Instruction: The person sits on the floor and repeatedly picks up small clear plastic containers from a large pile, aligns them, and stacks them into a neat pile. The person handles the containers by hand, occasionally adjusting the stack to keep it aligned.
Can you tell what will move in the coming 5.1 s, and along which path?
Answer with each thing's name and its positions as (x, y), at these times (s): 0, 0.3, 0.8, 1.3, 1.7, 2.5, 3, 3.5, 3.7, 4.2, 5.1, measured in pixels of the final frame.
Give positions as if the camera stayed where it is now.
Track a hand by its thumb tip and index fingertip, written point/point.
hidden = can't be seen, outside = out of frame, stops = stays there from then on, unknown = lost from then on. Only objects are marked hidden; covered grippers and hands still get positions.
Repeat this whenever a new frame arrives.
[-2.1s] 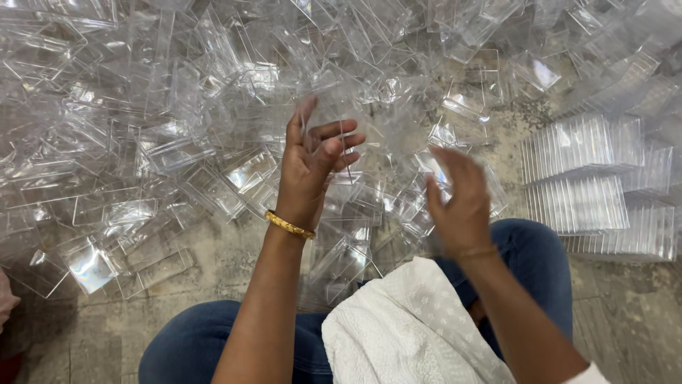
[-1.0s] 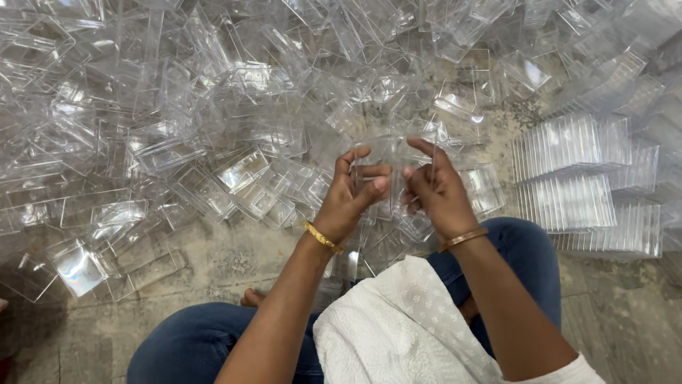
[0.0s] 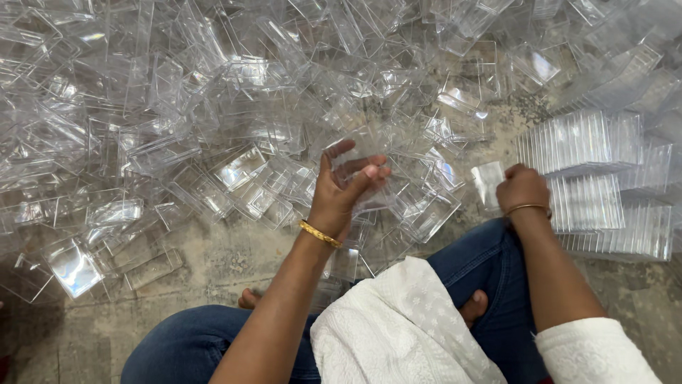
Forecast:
stack of clear plastic containers: (360, 176) (365, 182) (385, 199) (334, 185) (338, 155) (349, 176) (321, 155) (349, 172) (350, 169) (297, 153) (369, 198)
clear plastic container: (488, 185) (453, 160) hidden hidden hidden hidden hidden hidden hidden hidden hidden
clear plastic container: hidden hidden hidden hidden hidden hidden (386, 224) (403, 148) hidden hidden hidden
left hand: (374, 171)/(354, 144) (381, 178)/(361, 149) (395, 196)/(377, 168) (346, 186)/(324, 157) (347, 159)/(306, 129) (335, 151)/(327, 148) (288, 134)/(286, 131) (332, 148)/(324, 147) (328, 149)/(319, 150) (254, 141)/(264, 135) (359, 168)/(341, 164)
right hand: (500, 179)/(503, 169) (458, 155)/(456, 143) (408, 193)/(409, 174) (474, 167)/(473, 155) (411, 206)/(415, 193) (387, 196)/(381, 164) (357, 238)/(359, 199) (416, 161)/(430, 139) (386, 188)/(391, 164) (338, 265)/(318, 259) (404, 173)/(387, 177)

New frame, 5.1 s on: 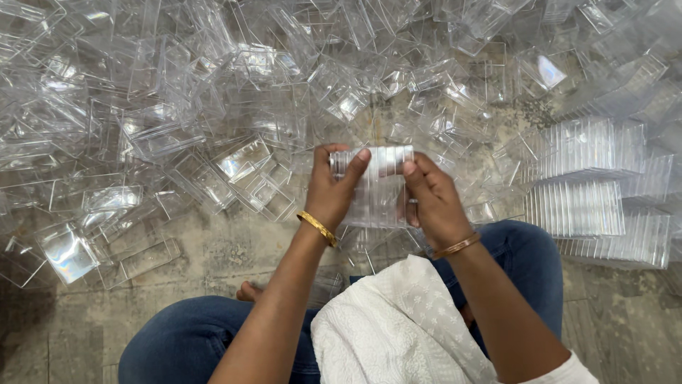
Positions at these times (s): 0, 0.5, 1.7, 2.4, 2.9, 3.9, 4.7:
stack of clear plastic containers: (373, 187) (388, 181) (338, 164) (371, 200) (370, 207) (339, 170) (349, 175)
left hand: (365, 155)/(345, 152) (338, 152)/(360, 132) (311, 128)/(309, 128) (355, 161)/(357, 152) (374, 169)/(359, 157) (323, 132)/(305, 116) (326, 129)/(325, 128)
right hand: (411, 162)/(392, 166) (399, 207)/(410, 163) (356, 249)/(344, 237) (417, 174)/(404, 156) (436, 161)/(425, 143) (325, 267)/(325, 218) (340, 266)/(320, 246)

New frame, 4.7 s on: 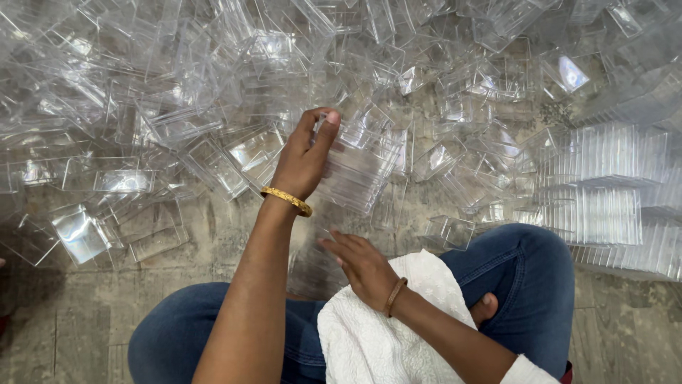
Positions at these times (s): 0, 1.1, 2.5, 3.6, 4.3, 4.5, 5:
stack of clear plastic containers: (355, 165) (359, 185) (377, 188) (372, 206) (376, 209) (370, 196) (365, 192)
clear plastic container: (437, 161) (424, 189) hidden hidden hidden hidden hidden
left hand: (335, 116)/(333, 117) (347, 136)/(345, 138) (367, 140)/(365, 119) (373, 162)/(380, 124) (377, 161)/(383, 150) (358, 141)/(367, 133) (355, 138)/(354, 133)
right hand: (340, 258)/(321, 237) (426, 182)/(421, 175) (438, 147)/(437, 139) (447, 169)/(438, 176) (450, 195)/(438, 197) (501, 170)/(537, 148) (440, 162)/(464, 132)

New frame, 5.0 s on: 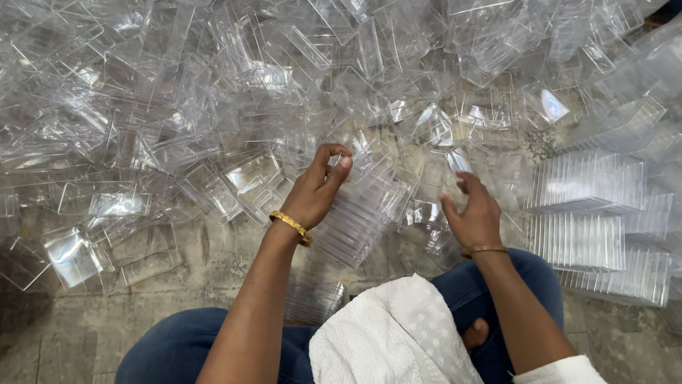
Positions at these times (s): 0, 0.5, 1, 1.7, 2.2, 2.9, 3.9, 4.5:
stack of clear plastic containers: (357, 213) (364, 220) (376, 243) (348, 210) (364, 237) (370, 234) (367, 240) (375, 243)
clear plastic container: (448, 176) (432, 172) (401, 191) hidden hidden hidden hidden hidden
clear plastic container: hidden hidden hidden (408, 225) (425, 171) hidden hidden hidden
clear plastic container: hidden hidden hidden hidden hidden hidden (441, 190) (427, 198)
left hand: (347, 161)/(346, 156) (362, 175)/(356, 165) (383, 193)/(383, 167) (340, 154)/(337, 141) (375, 189)/(380, 167) (369, 176)/(372, 165) (381, 189)/(382, 173) (387, 194)/(390, 176)
right hand: (430, 183)/(453, 155) (446, 182)/(448, 144) (408, 191)/(392, 164) (376, 243)/(398, 217) (431, 181)/(427, 167) (444, 190)/(429, 182) (470, 198)/(458, 181) (446, 221)/(442, 192)

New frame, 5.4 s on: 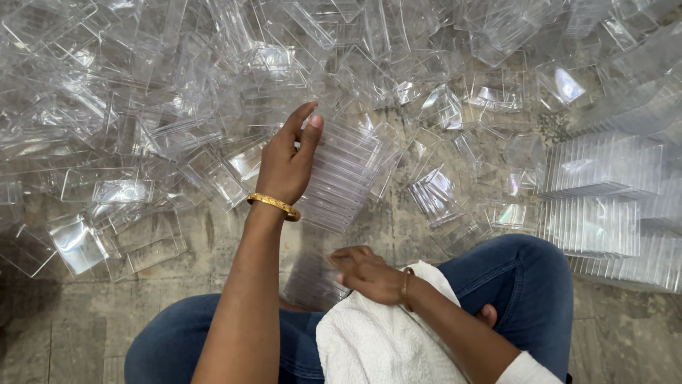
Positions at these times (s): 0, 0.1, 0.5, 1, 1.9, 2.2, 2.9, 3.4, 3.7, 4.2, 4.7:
stack of clear plastic containers: (336, 176) (334, 175) (345, 186) (365, 215) (556, 293) (589, 298) hidden hidden hidden hidden hidden
row of nested clear containers: (595, 164) (595, 164) (595, 164) (595, 164) (595, 164) (595, 164) (595, 164) (591, 135) (608, 133) (620, 155) (620, 155)
row of nested clear containers: (589, 226) (589, 226) (589, 226) (589, 226) (589, 226) (589, 226) (589, 226) (583, 199) (630, 198) (651, 199) (648, 206)
row of nested clear containers: (636, 263) (636, 263) (636, 263) (636, 263) (636, 263) (636, 263) (636, 263) (627, 223) outside hidden hidden
row of nested clear containers: (663, 197) (663, 197) (663, 197) (663, 197) (663, 197) (663, 197) (663, 197) (663, 197) outside outside outside
left hand: (318, 117)/(312, 102) (316, 115)/(310, 98) (338, 130)/(336, 110) (371, 163)/(378, 140) (408, 185)/(417, 176) (373, 171)/(383, 165) (383, 175)/(388, 169) (599, 136)/(542, 135) (664, 149)/(589, 139) outside/(640, 152) (470, 176)/(477, 144)
right hand: (321, 277)/(312, 252) (320, 247)/(323, 229) (389, 167)/(392, 156) (411, 185)/(404, 179) (536, 306)/(589, 274) (562, 298)/(568, 295) (597, 251)/(641, 266) (546, 234)/(658, 260) (596, 224)/outside (672, 189)/outside (639, 201)/(652, 192)

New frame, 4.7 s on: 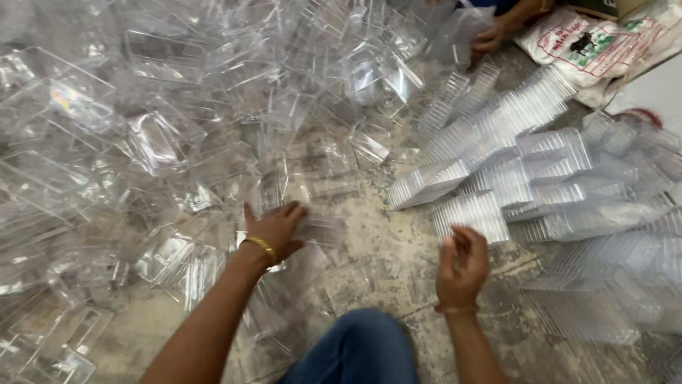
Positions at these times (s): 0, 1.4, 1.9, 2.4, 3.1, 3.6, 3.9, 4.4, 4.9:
small stack of clear plastic containers: hidden hidden hidden hidden hidden (97, 272) (177, 275) (144, 335) (84, 334)
clear plastic container: hidden hidden hidden hidden hidden (244, 277) (200, 274) hidden hidden
left hand: (307, 243)/(308, 207) (269, 155)/(269, 125) (156, 125)/(162, 116) (233, 198)/(227, 188) (120, 245)/(104, 221) (76, 309)/(52, 282) (173, 305)/(160, 276) (101, 330)/(139, 270) (17, 299)/(51, 285)
right hand: (445, 230)/(452, 219) (322, 104)/(342, 78) (282, 118)/(273, 131) (314, 156)/(343, 134) (233, 241)/(201, 230) (249, 275)/(272, 236) (198, 268)/(220, 240) (156, 315)/(158, 277) (189, 249)/(134, 219)

